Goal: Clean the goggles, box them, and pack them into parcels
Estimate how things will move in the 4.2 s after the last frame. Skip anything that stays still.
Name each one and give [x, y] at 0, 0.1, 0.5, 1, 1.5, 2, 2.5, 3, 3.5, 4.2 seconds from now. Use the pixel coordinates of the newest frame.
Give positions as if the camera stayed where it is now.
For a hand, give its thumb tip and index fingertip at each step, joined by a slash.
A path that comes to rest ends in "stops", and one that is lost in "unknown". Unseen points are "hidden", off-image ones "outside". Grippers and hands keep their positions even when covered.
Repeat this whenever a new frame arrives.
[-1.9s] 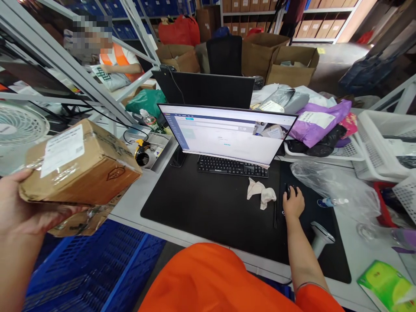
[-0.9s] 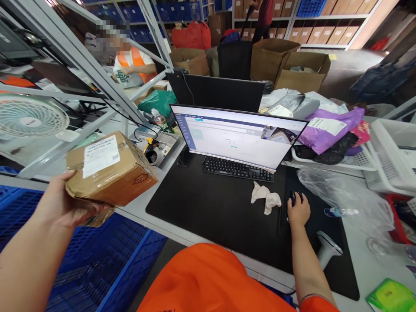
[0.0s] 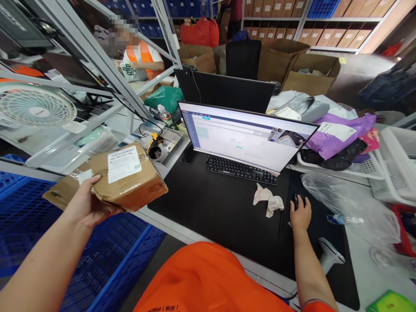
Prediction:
small brown cardboard box: [129, 178] [131, 179] [138, 182] [144, 187] [184, 198] [200, 204] [191, 207] [187, 207] [199, 206] [202, 203]
black utility knife: [281, 224] [281, 224] [281, 224] [281, 224] [281, 224] [284, 219] [216, 204] [185, 204] [214, 218] [248, 226]
left hand: [109, 179]/[118, 174] [111, 179]/[120, 175] [118, 183]/[126, 180] [129, 187]/[135, 187] [175, 214]/[178, 190] [187, 214]/[198, 202] [185, 219]/[189, 218] [184, 219]/[189, 217] [199, 220]/[198, 215] [202, 208]/[204, 208]
right hand: [292, 202]/[299, 196] [292, 202]/[299, 196] [293, 203]/[298, 197] [293, 203]/[298, 197] [290, 215]/[294, 207] [280, 221]/[282, 219] [214, 210]/[214, 204] [195, 204]/[195, 202] [225, 220]/[224, 220] [256, 232]/[254, 226]

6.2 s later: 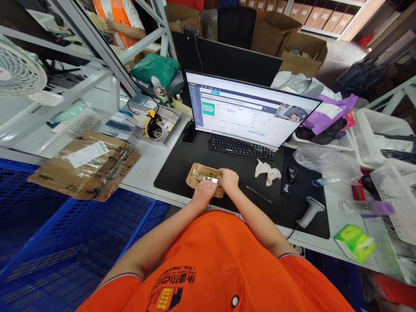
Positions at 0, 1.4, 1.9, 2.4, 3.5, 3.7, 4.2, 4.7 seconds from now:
small brown cardboard box: [205, 179] [211, 177] [210, 177] [207, 181] [196, 182] [197, 180] [200, 172] [202, 178]
black utility knife: [259, 194] [234, 185] [233, 165] [229, 166] [227, 183] [235, 182] [234, 182] [229, 186]
box sleeve with goggles picture: hidden hidden hidden [210, 181] [192, 181] [191, 178] [198, 172] [202, 180]
left hand: [213, 188]/[214, 188] [208, 189]/[212, 181] [208, 189]/[212, 184] [207, 199]/[210, 192] [185, 174]/[187, 173] [190, 170]/[192, 171] [205, 189]/[204, 177] [198, 194]/[204, 188]
right hand: [219, 176]/[218, 172] [243, 181]/[233, 179] [233, 170]/[232, 165] [222, 172]/[225, 168] [226, 189]/[224, 190] [236, 188]/[231, 191] [239, 185]/[237, 183] [230, 189]/[230, 184]

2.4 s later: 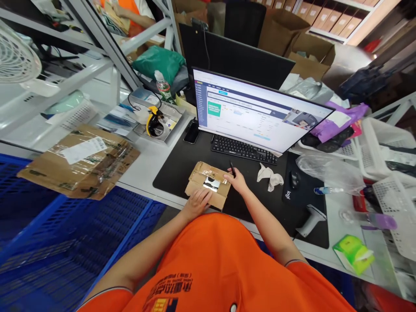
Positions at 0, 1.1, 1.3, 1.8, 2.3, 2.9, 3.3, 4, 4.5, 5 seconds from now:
small brown cardboard box: [209, 185] [197, 186] [199, 183] [202, 175] [204, 181] [205, 180] [204, 183] stops
black utility knife: [233, 171] [230, 189] [239, 189] [238, 188] [232, 192] [244, 157] [263, 187] [282, 171] stops
box sleeve with goggles picture: [211, 184] [193, 184] [193, 181] [200, 175] [204, 183] stops
left hand: [207, 203]/[211, 196] [187, 176]/[189, 176] [193, 173]/[194, 174] [206, 193]/[206, 181] [199, 198]/[205, 192] [200, 198]/[205, 197] [199, 211]/[201, 209] [204, 200]/[202, 198] [187, 201]/[186, 184] [195, 198]/[203, 194]
right hand: [225, 176]/[228, 171] [229, 195]/[226, 195] [239, 194]/[233, 196] [242, 191]/[240, 188] [232, 194]/[232, 189] [245, 162]/[245, 161] [262, 189]/[262, 187] [250, 176]/[249, 171] [220, 189]/[221, 189] [227, 194]/[221, 192]

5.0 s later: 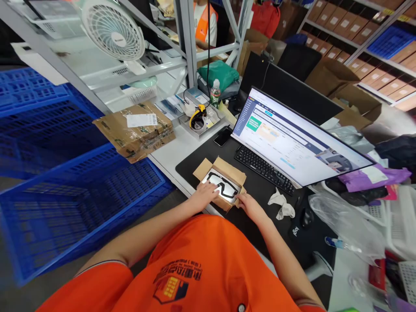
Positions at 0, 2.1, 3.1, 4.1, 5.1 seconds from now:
small brown cardboard box: [220, 183] [236, 201] [247, 215] [163, 147] [163, 147]
box sleeve with goggles picture: [222, 186] hidden [277, 237] [246, 191] [237, 204]
left hand: [210, 193]/[217, 193] [226, 201]/[229, 189] [228, 206]/[232, 197] unknown

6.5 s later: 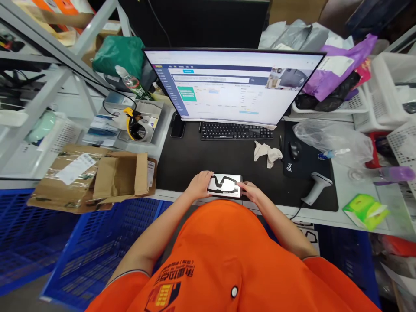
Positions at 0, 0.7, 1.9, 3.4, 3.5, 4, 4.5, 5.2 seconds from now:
box sleeve with goggles picture: [224, 185] [224, 182] [189, 176] [186, 159] stops
white inner box tray: hidden [254, 182] [233, 162] [229, 182] [225, 183] [227, 183] [230, 182] [227, 179]
small white printed card: hidden hidden hidden [231, 138] [231, 138] [222, 139] [230, 144] [230, 139]
left hand: [212, 193]/[214, 174] [211, 190]/[213, 172] [183, 192]/[164, 176] [193, 167]/[168, 157] [192, 165]/[168, 156] [216, 195]/[216, 185] [218, 193]/[218, 197] [217, 187]/[218, 191]
right hand: [234, 183]/[239, 183] [262, 179]/[264, 180] [246, 172]/[242, 151] [235, 190]/[231, 183] [231, 191]/[230, 184] [230, 140]/[226, 140] [232, 137]/[233, 137] [240, 138]/[237, 140]

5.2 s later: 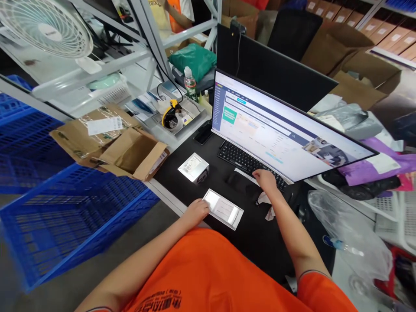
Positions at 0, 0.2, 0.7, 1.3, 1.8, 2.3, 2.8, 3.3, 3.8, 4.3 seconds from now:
white inner box tray: [222, 209] [222, 208] [223, 208] [221, 208] [222, 209] [223, 209] [223, 207] [227, 207] [233, 189] [227, 189]
black goggles pouch: [242, 186] [242, 186] [242, 186] [242, 186] [242, 186] [242, 186] [242, 186] [238, 185] [256, 207] [244, 204]
small white printed card: [246, 176] [244, 174] [244, 175] [250, 175] [251, 178] [260, 177] [224, 211] [233, 217] stops
left hand: [209, 211]/[207, 215] [208, 212]/[208, 216] [209, 213]/[210, 216] [208, 214]/[210, 215] [208, 214]/[209, 216] [209, 213]/[210, 215] [210, 213]/[210, 216] [215, 209]/[212, 212] [226, 192]/[225, 195] [246, 225]/[242, 204]
right hand: [254, 177]/[251, 176] [252, 182]/[252, 179] [251, 181]/[252, 179] [252, 182]/[254, 179] [251, 184]/[253, 181] [264, 184]/[264, 181] [227, 216]/[228, 213] [244, 198]/[251, 179] [254, 223]/[273, 207] [240, 227]/[256, 215]

